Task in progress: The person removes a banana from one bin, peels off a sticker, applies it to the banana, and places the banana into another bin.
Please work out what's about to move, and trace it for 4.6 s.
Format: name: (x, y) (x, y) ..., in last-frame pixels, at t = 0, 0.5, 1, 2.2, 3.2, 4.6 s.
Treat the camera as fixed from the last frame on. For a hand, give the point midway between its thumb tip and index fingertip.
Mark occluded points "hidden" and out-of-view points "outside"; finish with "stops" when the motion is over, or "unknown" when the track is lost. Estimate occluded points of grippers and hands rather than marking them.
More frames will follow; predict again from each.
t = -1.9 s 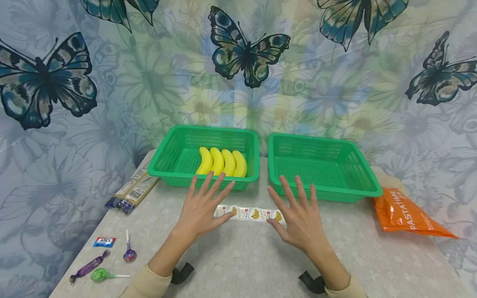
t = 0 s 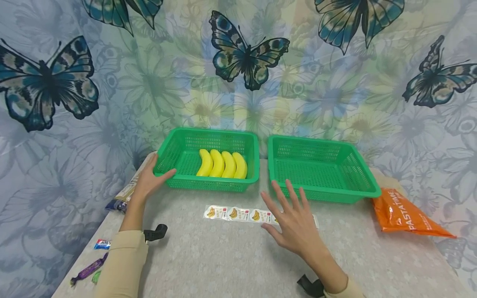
right hand: (255, 208) (244, 198) (235, 181) (206, 158) (199, 147) (197, 163)

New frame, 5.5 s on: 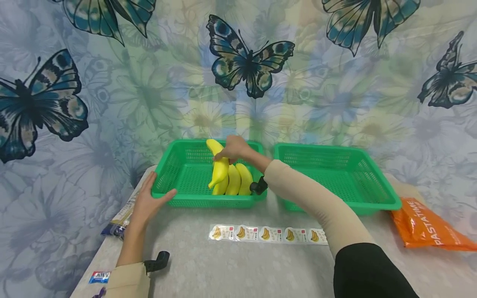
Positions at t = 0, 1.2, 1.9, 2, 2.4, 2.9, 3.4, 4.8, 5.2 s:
yellow banana: (221, 163) (267, 199) (284, 244) (287, 251) (293, 272) (297, 289) (297, 294) stops
right hand: (214, 159) (256, 194) (271, 226) (273, 232) (278, 251) (282, 268) stops

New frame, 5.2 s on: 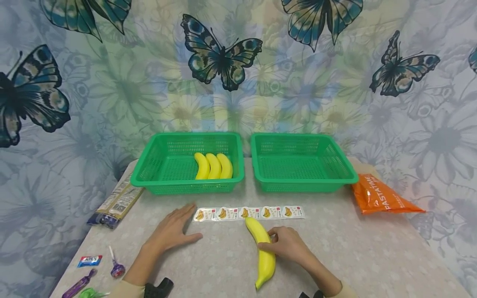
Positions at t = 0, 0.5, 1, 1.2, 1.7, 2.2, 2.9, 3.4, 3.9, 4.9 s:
white sticker with banana picture: (205, 214) (205, 214) (205, 214) (205, 214) (205, 214) (205, 214) (202, 216) (202, 215) (207, 212) (228, 209)
right hand: (256, 242) (257, 234) (223, 212) (209, 209) (196, 213) (194, 215) (196, 213) (195, 213) (200, 208) (220, 202)

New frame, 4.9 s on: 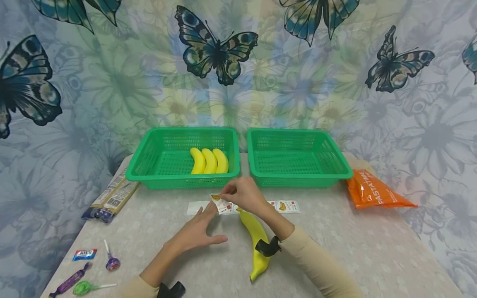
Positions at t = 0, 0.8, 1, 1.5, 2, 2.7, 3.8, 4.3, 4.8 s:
white sticker with banana picture: (222, 204) (229, 212) (234, 214) (247, 223) (254, 235) stops
left hand: (217, 220) (249, 236) stops
right hand: (215, 197) (223, 205) (229, 207) (242, 216) (251, 228) stops

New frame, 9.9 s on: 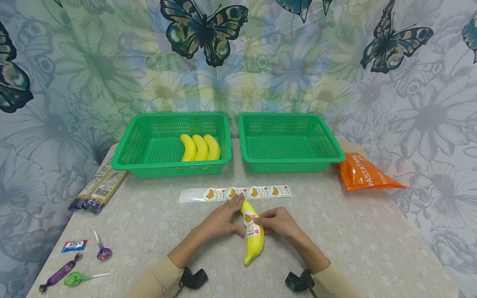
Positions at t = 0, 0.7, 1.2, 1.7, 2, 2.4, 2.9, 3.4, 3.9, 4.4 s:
yellow banana: (254, 231) (255, 231) (255, 231) (255, 231) (254, 231) (254, 231) (255, 231) (271, 215) (289, 190) (303, 156)
white sticker with banana picture: (251, 224) (252, 223) (252, 224) (252, 224) (252, 224) (251, 224) (252, 224) (268, 209) (286, 184) (301, 151)
left hand: (239, 214) (242, 209) (244, 169) (251, 147) stops
right hand: (249, 221) (249, 221) (249, 220) (250, 222) (249, 222) (249, 222) (250, 222) (264, 206) (282, 181) (297, 149)

